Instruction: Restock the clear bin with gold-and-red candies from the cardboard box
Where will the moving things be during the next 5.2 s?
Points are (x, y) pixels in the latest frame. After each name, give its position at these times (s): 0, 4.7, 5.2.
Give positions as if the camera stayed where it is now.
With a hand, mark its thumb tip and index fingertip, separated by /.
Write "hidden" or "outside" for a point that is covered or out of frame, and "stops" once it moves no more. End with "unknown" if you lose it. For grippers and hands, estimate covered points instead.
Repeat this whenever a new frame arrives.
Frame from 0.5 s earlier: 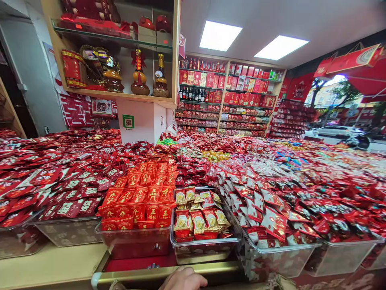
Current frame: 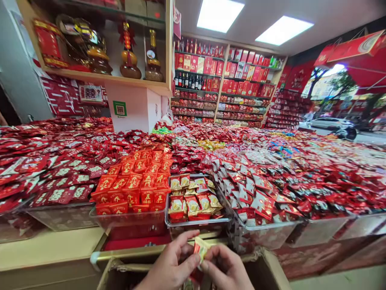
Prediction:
left hand: (199, 255)/(200, 236) (193, 274)/(199, 274) (193, 274)/(198, 272)

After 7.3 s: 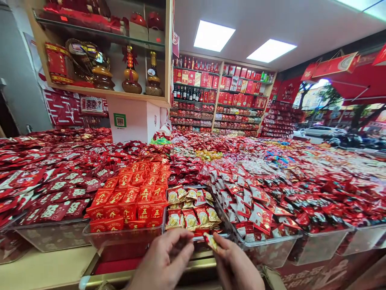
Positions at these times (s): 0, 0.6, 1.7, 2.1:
gold-and-red wrapped candy: (210, 241) (191, 193) (193, 193) (194, 195)
left hand: (195, 242)/(197, 238) (188, 202)/(186, 189) (191, 212)/(191, 191) (194, 211)/(194, 193)
right hand: (219, 256)/(212, 247) (203, 193)/(198, 196) (201, 201)/(197, 195) (202, 202)/(197, 197)

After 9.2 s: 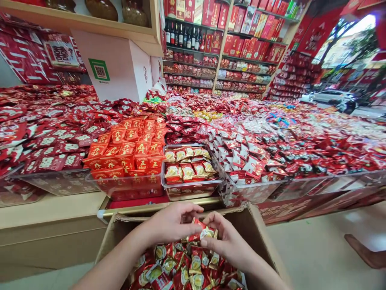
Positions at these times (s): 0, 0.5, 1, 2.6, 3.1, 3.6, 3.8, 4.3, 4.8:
gold-and-red wrapped candy: (203, 231) (198, 216) hidden (166, 145) stops
gold-and-red wrapped candy: hidden hidden hidden hidden hidden (189, 229) (197, 215) (200, 211) (206, 209)
left hand: (201, 226)/(205, 213) (199, 216)/(200, 202) (190, 200)/(190, 191) (186, 215)/(191, 209) (187, 213)/(192, 208) (196, 219)/(200, 208) (200, 227)/(201, 206) (203, 206)/(200, 209) (206, 221)/(208, 210)
right hand: (202, 244)/(205, 228) (202, 219)/(203, 215) unknown

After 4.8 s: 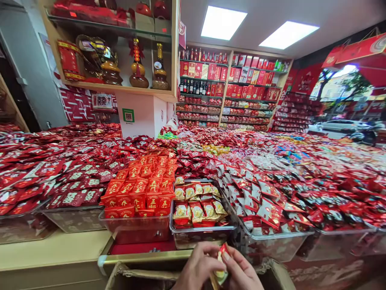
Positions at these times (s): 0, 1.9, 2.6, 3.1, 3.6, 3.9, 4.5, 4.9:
gold-and-red wrapped candy: (221, 265) (188, 178) stops
gold-and-red wrapped candy: hidden hidden hidden hidden (214, 288) (215, 257) (209, 259) (204, 169)
gold-and-red wrapped candy: hidden hidden hidden hidden outside (202, 266) (196, 264) (200, 265)
right hand: (226, 253)/(221, 247) (189, 175)/(189, 176) unknown

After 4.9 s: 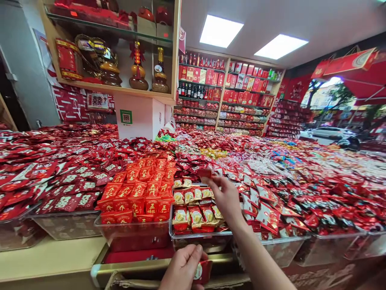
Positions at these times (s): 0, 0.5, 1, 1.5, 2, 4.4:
gold-and-red wrapped candy: (206, 173) (196, 177) (196, 180) (196, 183) stops
gold-and-red wrapped candy: (202, 271) (208, 271) (208, 273) (207, 275) (208, 275) (206, 263)
left hand: (204, 243)/(208, 259) (207, 254)/(206, 271) (210, 257)/(209, 270) (211, 258)/(211, 272) (209, 260)/(211, 271) (204, 247)/(204, 260)
right hand: (210, 181)/(209, 181) (199, 182)/(200, 179) (199, 183)/(202, 182) (201, 184)/(204, 185) (200, 183)/(204, 184) (195, 180)/(195, 179)

